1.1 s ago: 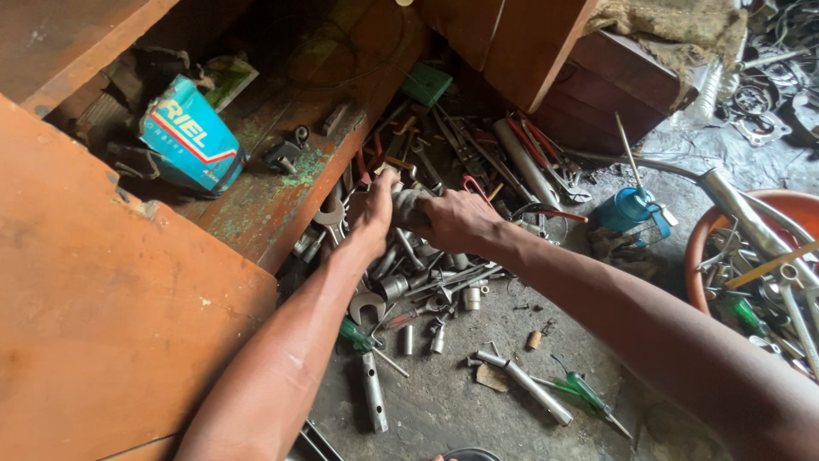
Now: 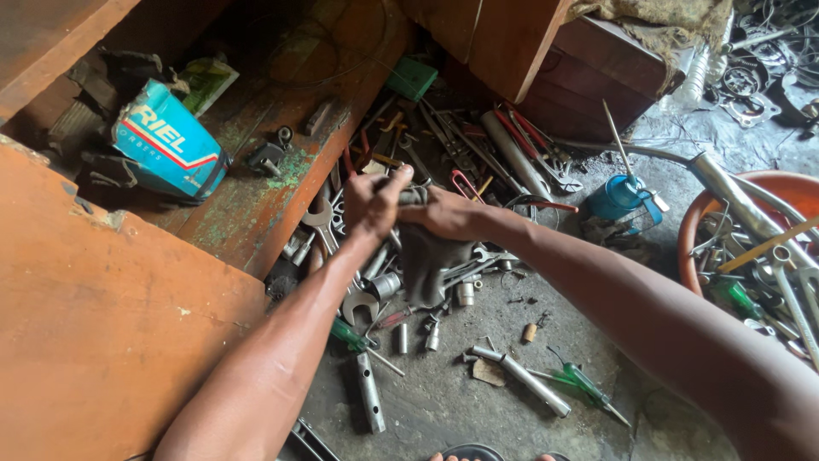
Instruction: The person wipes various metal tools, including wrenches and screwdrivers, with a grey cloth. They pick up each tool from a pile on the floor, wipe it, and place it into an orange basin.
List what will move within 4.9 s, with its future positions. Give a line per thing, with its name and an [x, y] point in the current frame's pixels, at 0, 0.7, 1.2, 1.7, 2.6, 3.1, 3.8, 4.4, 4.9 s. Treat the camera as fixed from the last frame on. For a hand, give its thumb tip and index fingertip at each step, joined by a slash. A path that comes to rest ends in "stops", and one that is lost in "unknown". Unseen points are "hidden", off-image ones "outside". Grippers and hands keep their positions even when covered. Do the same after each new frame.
grey cloth: [426, 250] [445, 211] [493, 178] [489, 224] [462, 218] [507, 202] [471, 154] [478, 170] [552, 166]
metal T-shaped socket wrench: [409, 197] [391, 200] [444, 215] [497, 206] outside outside stops
left hand: [406, 172]/[402, 196] [377, 165]/[362, 195] [432, 177]/[427, 209] [506, 164]/[508, 199] [467, 175]/[472, 189] [504, 151]/[504, 156] [383, 150]/[395, 157] [389, 181]/[394, 169] [356, 216]/[336, 219]
right hand: [397, 212]/[398, 221] [438, 221]/[445, 219] [477, 186]/[467, 193] [502, 236]/[506, 228] outside [559, 207]/[554, 178] [554, 134]/[543, 123] [558, 113]/[503, 136] [583, 115]/[540, 131]

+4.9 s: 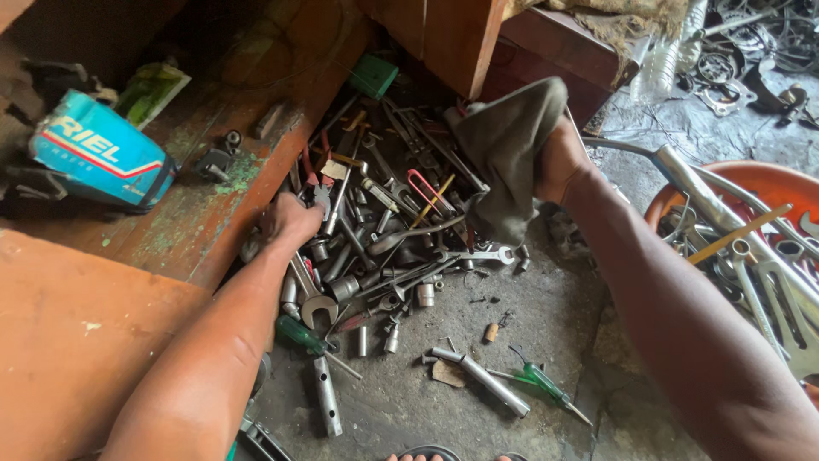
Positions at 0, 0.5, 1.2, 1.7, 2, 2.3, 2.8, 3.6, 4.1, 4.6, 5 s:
grey cloth: [508, 154] [501, 178] [480, 172] [459, 208] [467, 211] [463, 214] [455, 214] [466, 212] [467, 213] [475, 185] [460, 213]
red-handled pliers: [317, 177] [319, 167] [378, 178] [439, 147] [457, 131] [466, 130] [455, 127] [460, 139] [462, 136] [446, 121] [377, 154]
left hand: [323, 209]/[304, 212] [330, 194]/[312, 189] [371, 169]/[366, 190] [412, 149]/[413, 167] [455, 165]/[460, 189] [446, 159]/[438, 170] [453, 148]/[465, 167] [449, 160]/[461, 172] [446, 192]/[446, 198] [453, 129]/[474, 166] [388, 130]/[392, 142]
right hand: [535, 101]/[495, 118] [518, 130]/[489, 144] [476, 159]/[459, 135] [456, 158]/[460, 178] [461, 156]/[448, 157] [485, 143]/[465, 159] [472, 145]/[456, 171] [489, 156]/[471, 173] [482, 164]/[472, 140] [483, 146]/[471, 131] [459, 199]/[448, 193]

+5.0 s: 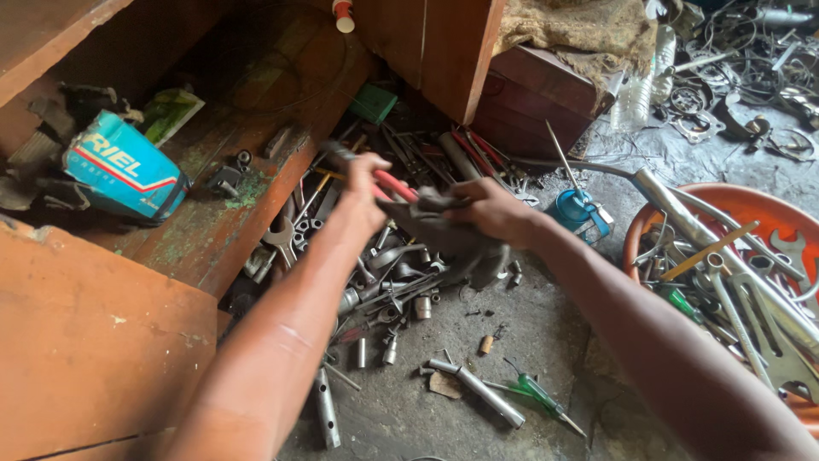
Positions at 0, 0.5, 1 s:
grey cloth: [450, 230] [430, 167] [473, 193]
red-handled pliers: [374, 177] [435, 237] [459, 230]
left hand: [384, 157]/[387, 168] [444, 219]/[458, 230] [473, 226]/[483, 237]
right hand: [448, 218]/[439, 213] [421, 177]/[413, 158] [482, 145]/[476, 139]

